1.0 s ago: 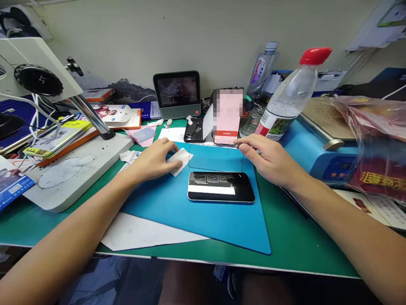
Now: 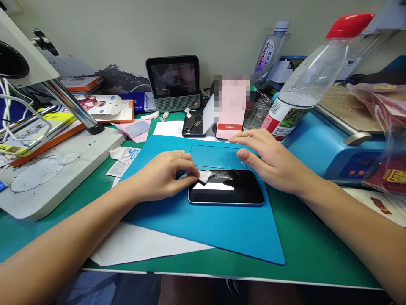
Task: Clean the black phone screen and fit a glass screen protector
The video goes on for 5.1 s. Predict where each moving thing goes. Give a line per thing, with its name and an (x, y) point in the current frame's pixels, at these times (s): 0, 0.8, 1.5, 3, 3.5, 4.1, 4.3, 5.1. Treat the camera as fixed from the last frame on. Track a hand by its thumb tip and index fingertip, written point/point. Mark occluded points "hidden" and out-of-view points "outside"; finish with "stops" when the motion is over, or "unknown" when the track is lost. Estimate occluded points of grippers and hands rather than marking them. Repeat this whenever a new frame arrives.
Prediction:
white cleaning wipe: (204, 176) (205, 175) (235, 188) (211, 177) (199, 174) (250, 180) (213, 174) (249, 185)
left hand: (198, 178)/(202, 184) (195, 181)/(210, 180) (222, 251)/(244, 200) (244, 213)/(213, 175) (256, 211)/(214, 171) (348, 268)/(265, 183) (271, 230)/(226, 176) (336, 280)/(273, 196)
right hand: (237, 153)/(225, 144) (240, 153)/(226, 145) (241, 153)/(226, 146) (246, 147)/(231, 142) (238, 149)/(226, 144) (241, 149)/(228, 143) (241, 149)/(229, 143) (245, 145)/(232, 141)

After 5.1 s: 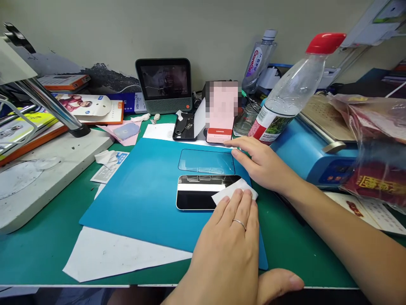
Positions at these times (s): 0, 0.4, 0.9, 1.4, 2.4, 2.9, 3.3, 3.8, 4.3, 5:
white cleaning wipe: (235, 191) (202, 182) (182, 181) (169, 183) (204, 183) (226, 191) (168, 178) (217, 192) (182, 175) (223, 198)
left hand: (311, 283)/(258, 200) (248, 238)/(218, 186) (207, 220)/(195, 184) (195, 228)/(183, 185) (232, 226)/(227, 185) (268, 245)/(238, 197) (192, 204)/(181, 177) (244, 230)/(239, 199) (207, 219)/(199, 181) (246, 239)/(245, 208)
right hand: (232, 150)/(220, 145) (230, 157)/(223, 158) (234, 213)/(229, 180) (227, 208)/(228, 185) (286, 186)/(220, 166) (269, 165)/(219, 169) (256, 161)/(220, 167) (243, 164)/(217, 166) (233, 164)/(219, 166) (227, 166)/(216, 166)

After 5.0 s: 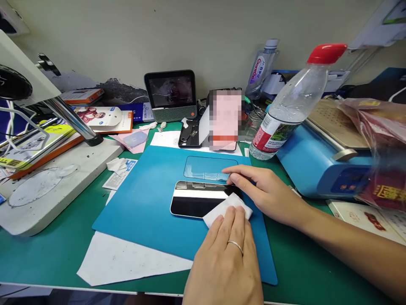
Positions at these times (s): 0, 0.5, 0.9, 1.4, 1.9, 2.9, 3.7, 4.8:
white cleaning wipe: (228, 208) (186, 194) (182, 183) (224, 191) (221, 207) (232, 190) (177, 190) (234, 203)
left hand: (253, 252)/(251, 219) (213, 247)/(195, 199) (213, 218)/(194, 183) (298, 243)/(246, 191) (280, 293)/(234, 212) (325, 275)/(243, 192) (202, 232)/(184, 188) outside/(244, 210)
right hand: (231, 174)/(221, 174) (232, 175)/(222, 173) (231, 176)/(220, 174) (239, 166)/(238, 173) (237, 169)/(237, 184) (256, 158)/(239, 173) (238, 171)/(224, 179) (232, 177)/(223, 176)

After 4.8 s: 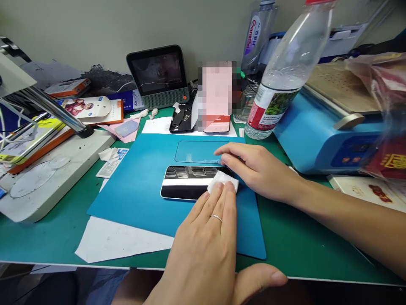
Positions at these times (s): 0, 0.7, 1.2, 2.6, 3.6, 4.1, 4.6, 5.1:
white cleaning wipe: (223, 181) (166, 177) (193, 173) (165, 169) (209, 171) (161, 172) (213, 173) (192, 169)
left hand: (295, 281)/(234, 188) (192, 223)/(177, 176) (250, 242)/(205, 175) (190, 219)/(172, 169) (263, 250)/(220, 172) (183, 206)/(169, 168) (297, 252)/(231, 170) (228, 211)/(199, 167)
right hand: (222, 156)/(214, 156) (209, 203)/(196, 160) (206, 199)/(198, 158) (204, 202)/(198, 159) (211, 212)/(202, 138) (208, 216)/(198, 140) (236, 151)/(207, 135) (235, 153)/(206, 146)

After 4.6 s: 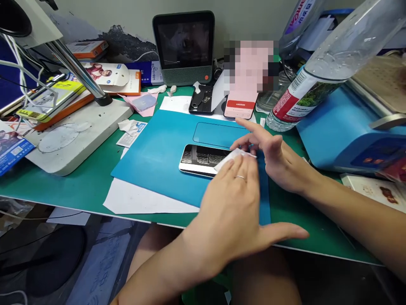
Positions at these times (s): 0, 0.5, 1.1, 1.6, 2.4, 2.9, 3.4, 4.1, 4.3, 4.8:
white cleaning wipe: (235, 157) (217, 149) (182, 160) (234, 173) (213, 149) (194, 158) (241, 170) (197, 145) (192, 151) (202, 171)
black phone with silver edge: (210, 162) (210, 162) (210, 162) (210, 162) (210, 162) (210, 162) (210, 162) (224, 162) (220, 164) (214, 163)
left hand: (309, 231)/(254, 156) (251, 190)/(223, 149) (219, 205)/(190, 160) (328, 264)/(256, 178) (246, 175)/(219, 145) (225, 202)/(204, 158) (307, 230)/(264, 174) (212, 168)/(202, 143) (200, 176)/(196, 148) (218, 203)/(218, 169)
right hand: (275, 135)/(235, 118) (275, 137)/(231, 130) (257, 139)/(227, 144) (261, 137)/(227, 134) (274, 135)/(233, 130) (246, 143)/(230, 137) (248, 140)/(231, 135) (237, 167)/(226, 139) (243, 191)/(223, 143) (244, 193)/(223, 143)

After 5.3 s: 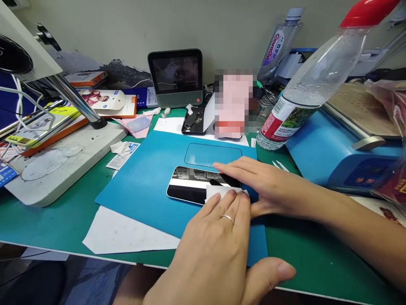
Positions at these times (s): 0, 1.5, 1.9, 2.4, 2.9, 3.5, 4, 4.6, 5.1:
white cleaning wipe: (223, 192) (219, 205) (224, 194) (223, 182) (176, 173) (172, 201) (218, 193) (198, 174) (162, 183)
black phone with silver edge: (202, 186) (204, 188) (202, 188) (200, 186) (208, 193) (206, 191) (201, 188) (210, 189) (207, 191)
left hand: (304, 270)/(250, 199) (290, 298)/(241, 206) outside/(248, 193) (275, 224)/(238, 180) (194, 196)/(181, 168) (210, 252)/(194, 196) outside/(250, 198) (235, 208)/(213, 171) (191, 220)/(177, 177)
right hand: (235, 213)/(212, 166) (232, 213)/(219, 170) (232, 209)/(216, 162) (231, 219)/(217, 154) (232, 229)/(213, 155) (234, 226)/(212, 158) (230, 208)/(212, 160) (235, 223)/(214, 155) (233, 224)/(211, 157)

